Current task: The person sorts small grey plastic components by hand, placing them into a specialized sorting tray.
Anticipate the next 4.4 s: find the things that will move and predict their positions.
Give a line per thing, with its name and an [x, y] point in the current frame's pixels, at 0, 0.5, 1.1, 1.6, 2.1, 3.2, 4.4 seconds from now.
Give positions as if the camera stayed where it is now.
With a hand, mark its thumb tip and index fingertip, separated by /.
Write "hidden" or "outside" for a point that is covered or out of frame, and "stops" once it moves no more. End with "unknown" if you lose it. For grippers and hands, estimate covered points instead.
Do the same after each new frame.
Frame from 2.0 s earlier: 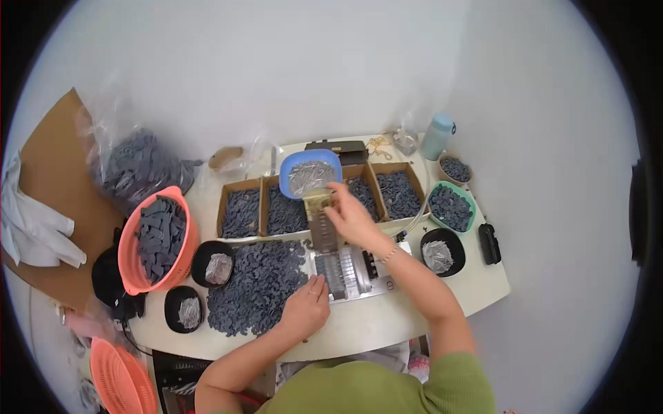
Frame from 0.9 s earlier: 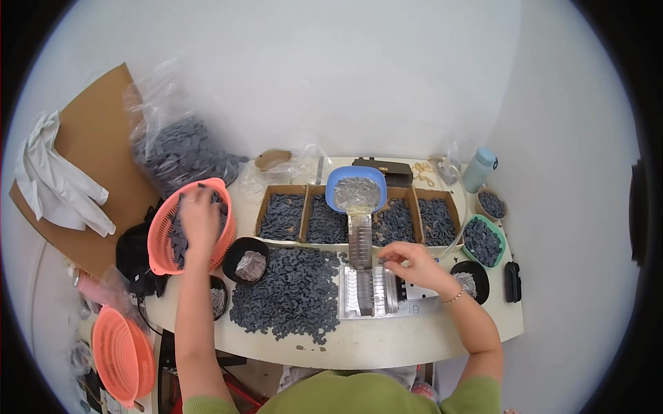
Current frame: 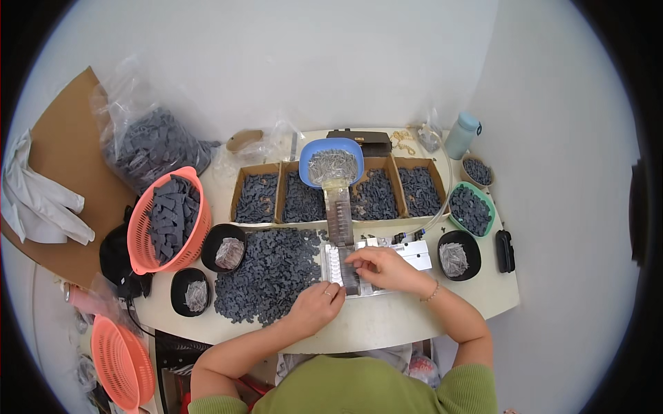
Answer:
left hand: [334, 303]/[342, 291] [311, 290]/[319, 282] [325, 201]/[318, 186] [299, 211]/[313, 203] [308, 202]/[313, 201] [336, 300]/[341, 283] [293, 259]/[299, 254]
right hand: [359, 271]/[349, 263] [347, 297]/[338, 288] [381, 184]/[379, 181] [365, 210]/[361, 204] [377, 210]/[376, 207] [352, 272]/[345, 265] [317, 283]/[314, 276]

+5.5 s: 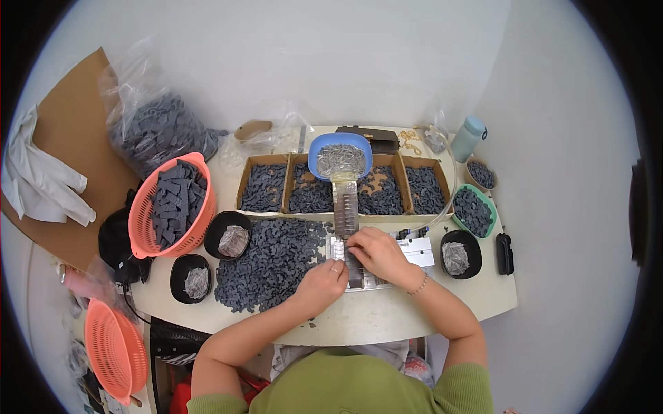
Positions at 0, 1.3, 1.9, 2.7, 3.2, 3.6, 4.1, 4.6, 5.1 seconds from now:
left hand: [337, 281]/[343, 270] [308, 265]/[309, 259] [312, 244]/[313, 240] [297, 252]/[303, 245] [316, 251]/[318, 243] [299, 273]/[301, 262] [198, 274]/[196, 270] [191, 270]/[189, 264] [340, 275]/[339, 269]
right hand: [353, 250]/[352, 247] [357, 263]/[344, 255] [324, 279]/[317, 276] [349, 259]/[342, 248] [460, 206]/[457, 197] [466, 213]/[465, 209] [376, 247]/[373, 241] [340, 261]/[341, 245] [452, 258]/[454, 252]

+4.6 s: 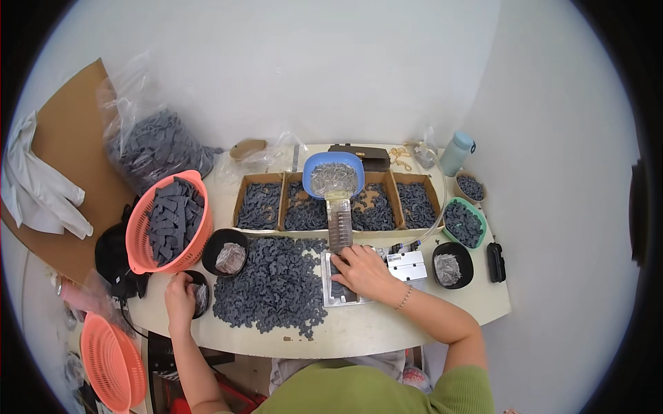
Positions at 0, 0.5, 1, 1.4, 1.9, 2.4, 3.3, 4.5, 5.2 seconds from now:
left hand: [188, 286]/[187, 280] [336, 290]/[335, 284] [340, 303]/[349, 295] [271, 268]/[275, 253] [227, 257]/[226, 255] [212, 255]/[215, 250] [334, 297]/[345, 286] [344, 302]/[344, 271] [338, 298]/[340, 276]
right hand: [336, 277]/[336, 261] [444, 269]/[446, 263] [436, 262]/[435, 256] [361, 292]/[353, 286] [362, 197]/[361, 194] [347, 189]/[349, 188] [350, 264]/[351, 258] [359, 276]/[350, 260] [362, 291]/[355, 274]

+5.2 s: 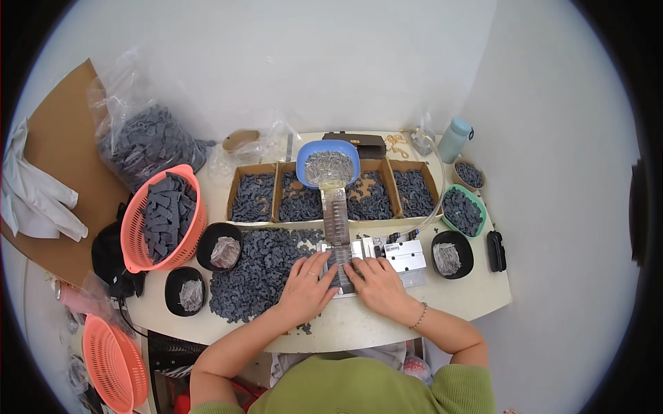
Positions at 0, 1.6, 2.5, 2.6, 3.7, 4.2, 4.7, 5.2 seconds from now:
hinged clear and brown jig lid: [335, 214] [336, 213] [341, 267] [343, 266] [335, 215] stops
grey strip of joined plastic links: [338, 268] [338, 268] hidden hidden [338, 266] [161, 190] hidden hidden
left hand: [334, 290]/[336, 267] [336, 304]/[343, 298] [299, 285]/[300, 280] [300, 284]/[301, 279] [329, 293]/[329, 288] [173, 191]/[167, 179] [259, 200]/[257, 198] [330, 302]/[336, 291]
right hand: [359, 282]/[351, 265] [339, 208]/[348, 184] [349, 303]/[339, 294] [350, 295]/[341, 287] [403, 209]/[402, 201] [414, 189]/[413, 190] [396, 219]/[391, 210] [354, 269]/[346, 263]

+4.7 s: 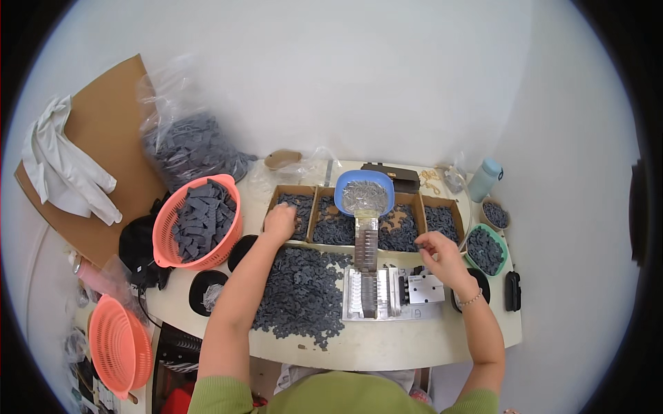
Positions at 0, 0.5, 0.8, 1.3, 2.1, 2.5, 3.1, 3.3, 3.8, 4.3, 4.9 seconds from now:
left hand: [294, 218]/[292, 216] [349, 323]/[357, 313] [344, 321]/[351, 315] [344, 234]/[345, 230] [354, 303]/[355, 297] [352, 310]/[357, 299] [349, 299]/[353, 288] [350, 294]/[354, 286] [346, 306]/[354, 300] [343, 303]/[348, 293] [352, 285]/[348, 281]
right hand: [422, 251]/[419, 242] [377, 294]/[370, 288] [363, 316]/[357, 307] [373, 308]/[364, 300] [395, 241]/[389, 234] [366, 293]/[360, 287] [363, 299]/[360, 293] [384, 251]/[383, 245] [381, 261]/[379, 256] [363, 302]/[361, 296] [397, 236]/[394, 233]

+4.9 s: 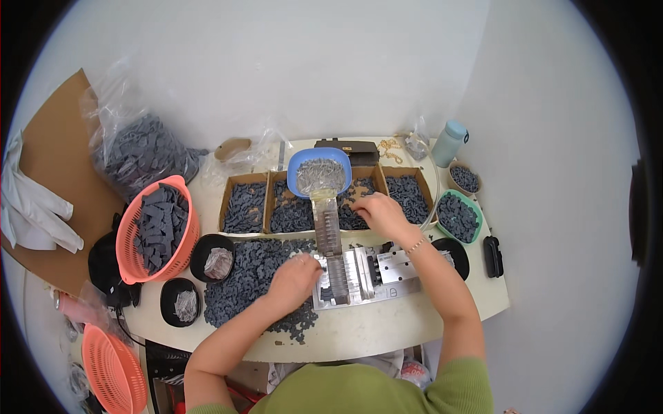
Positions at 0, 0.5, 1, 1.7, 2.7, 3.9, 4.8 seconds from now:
left hand: [319, 273]/[314, 269] [287, 220]/[286, 215] [284, 282]/[285, 277] [306, 279]/[310, 273] [316, 306]/[315, 299] [321, 275]/[323, 270] [292, 278]/[290, 272]
right hand: [359, 214]/[356, 211] [353, 233]/[345, 231] [339, 281]/[336, 275] [335, 291]/[328, 285] [311, 272]/[306, 266] [340, 282]/[332, 276] [319, 262]/[315, 259]

